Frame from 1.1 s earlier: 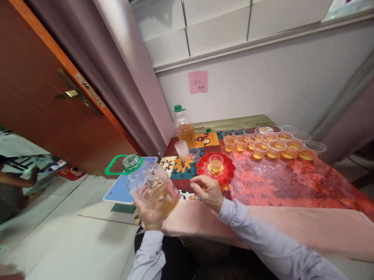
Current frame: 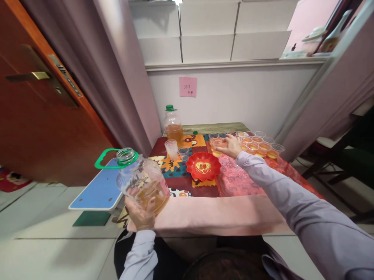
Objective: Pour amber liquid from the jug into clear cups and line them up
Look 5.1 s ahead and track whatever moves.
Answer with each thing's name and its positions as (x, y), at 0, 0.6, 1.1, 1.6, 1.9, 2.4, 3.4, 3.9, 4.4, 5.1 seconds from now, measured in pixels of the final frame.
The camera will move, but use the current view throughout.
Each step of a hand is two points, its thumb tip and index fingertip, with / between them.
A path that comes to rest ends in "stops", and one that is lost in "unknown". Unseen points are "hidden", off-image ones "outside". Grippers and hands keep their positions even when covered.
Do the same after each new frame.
open clear jug with green handle: (143, 184) (143, 182) (143, 181) (143, 183) (143, 183) (145, 185) (144, 184) (143, 185) (152, 176) (173, 178)
clear plastic cup: (219, 145) (230, 149) stops
clear plastic cup: (183, 155) (183, 155) (183, 155) (183, 155) (183, 155) (185, 155) (200, 162) stops
left hand: (152, 196)/(131, 188) (152, 195)/(131, 187) (153, 196)/(132, 188) (154, 197)/(132, 189) (154, 198)/(131, 190) (153, 200)/(131, 191) (153, 197)/(132, 189) (156, 197)/(131, 188) (162, 186)/(142, 177) (176, 189)/(163, 167)
right hand: (214, 148)/(221, 145) (224, 149)/(231, 148) (216, 162)/(218, 158) (218, 168)/(215, 158) (211, 160)/(214, 151) (181, 156)/(185, 148) (204, 180)/(206, 171) (206, 183)/(204, 183) (205, 194)/(203, 191) (190, 185)/(187, 180)

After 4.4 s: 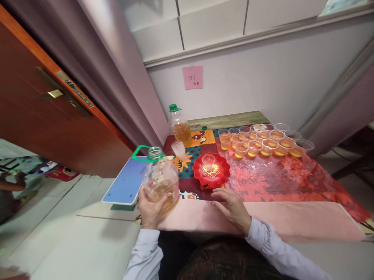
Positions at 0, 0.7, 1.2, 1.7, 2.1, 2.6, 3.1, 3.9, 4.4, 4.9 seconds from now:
open clear jug with green handle: (160, 182) (178, 186) (180, 182) (182, 179) (182, 178) stops
left hand: (169, 192)/(151, 183) (182, 196)/(169, 173) (182, 192)/(169, 170) (184, 188)/(172, 170) (185, 188)/(173, 167) stops
right hand: (212, 202)/(210, 197) (195, 196)/(193, 186) (194, 192)/(189, 186) (196, 188)/(190, 185) stops

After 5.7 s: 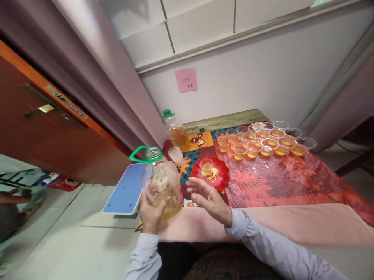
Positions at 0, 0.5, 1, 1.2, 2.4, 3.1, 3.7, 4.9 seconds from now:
open clear jug with green handle: (162, 185) (156, 194) (154, 194) (155, 193) stops
clear plastic cup: (207, 167) (207, 169) (209, 166) (243, 168) (224, 147) (226, 153) stops
clear plastic cup: hidden hidden hidden hidden hidden hidden (174, 156) (205, 170)
left hand: (169, 196)/(151, 183) (165, 206)/(145, 195) (165, 203)/(146, 192) (165, 203)/(145, 191) (164, 206)/(145, 193) stops
right hand: (191, 197)/(188, 180) (205, 172)/(209, 156) (204, 170)/(211, 159) (241, 169)/(249, 162) (220, 149)/(226, 141) (223, 155)/(231, 145) (176, 159)/(175, 156) (208, 172)/(210, 172)

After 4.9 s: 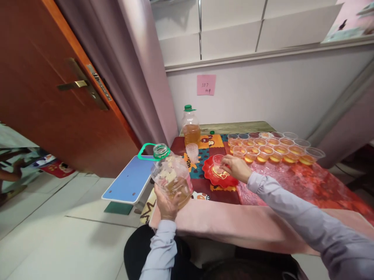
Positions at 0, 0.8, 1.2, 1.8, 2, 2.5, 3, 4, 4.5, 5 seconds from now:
open clear jug with green handle: (171, 178) (170, 177) (170, 177) (170, 176) (173, 177) (188, 175) (191, 176) (193, 171) stops
left hand: (179, 191)/(159, 179) (179, 189)/(159, 178) (180, 189)/(159, 178) (180, 190)/(160, 178) (185, 187)/(161, 176) (196, 188)/(175, 167) (195, 186)/(182, 163) (197, 180)/(186, 160) (195, 180)/(186, 157) (196, 180)/(186, 157)
right hand: (221, 165)/(222, 166) (233, 172)/(240, 162) (236, 172)/(238, 167) (239, 167)/(240, 164) (213, 177)/(211, 175) (198, 194)/(197, 179) (197, 197)/(195, 182) (198, 198)/(194, 184) (199, 200)/(193, 185) (201, 198)/(193, 187)

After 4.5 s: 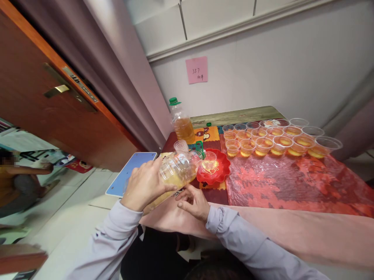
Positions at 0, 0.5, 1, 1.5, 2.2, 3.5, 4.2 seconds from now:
open clear jug with green handle: (174, 174) (175, 173) (175, 173) (174, 174) (174, 173) hidden (153, 178)
right hand: (176, 206)/(176, 187) (177, 205)/(176, 189) (176, 206)/(176, 189) (176, 207)/(177, 191) (175, 208)/(177, 194) (176, 201)/(178, 199) (207, 164)/(214, 151)

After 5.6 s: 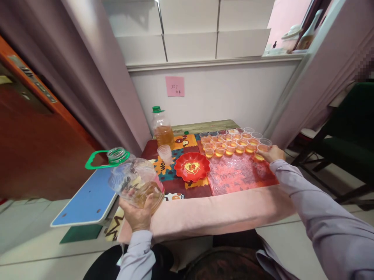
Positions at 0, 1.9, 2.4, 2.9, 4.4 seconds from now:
open clear jug with green handle: (137, 183) (139, 184) (138, 183) (137, 186) (157, 175)
clear plastic cup: hidden (170, 140) (192, 163) stops
left hand: (153, 192)/(129, 191) (152, 197)/(126, 194) (151, 196)/(127, 193) (153, 196)/(124, 192) (163, 186)/(145, 168)
right hand: (256, 151)/(268, 149) (172, 143)/(174, 144) (195, 166)/(195, 165) (171, 183)/(171, 181) (165, 195)/(164, 184)

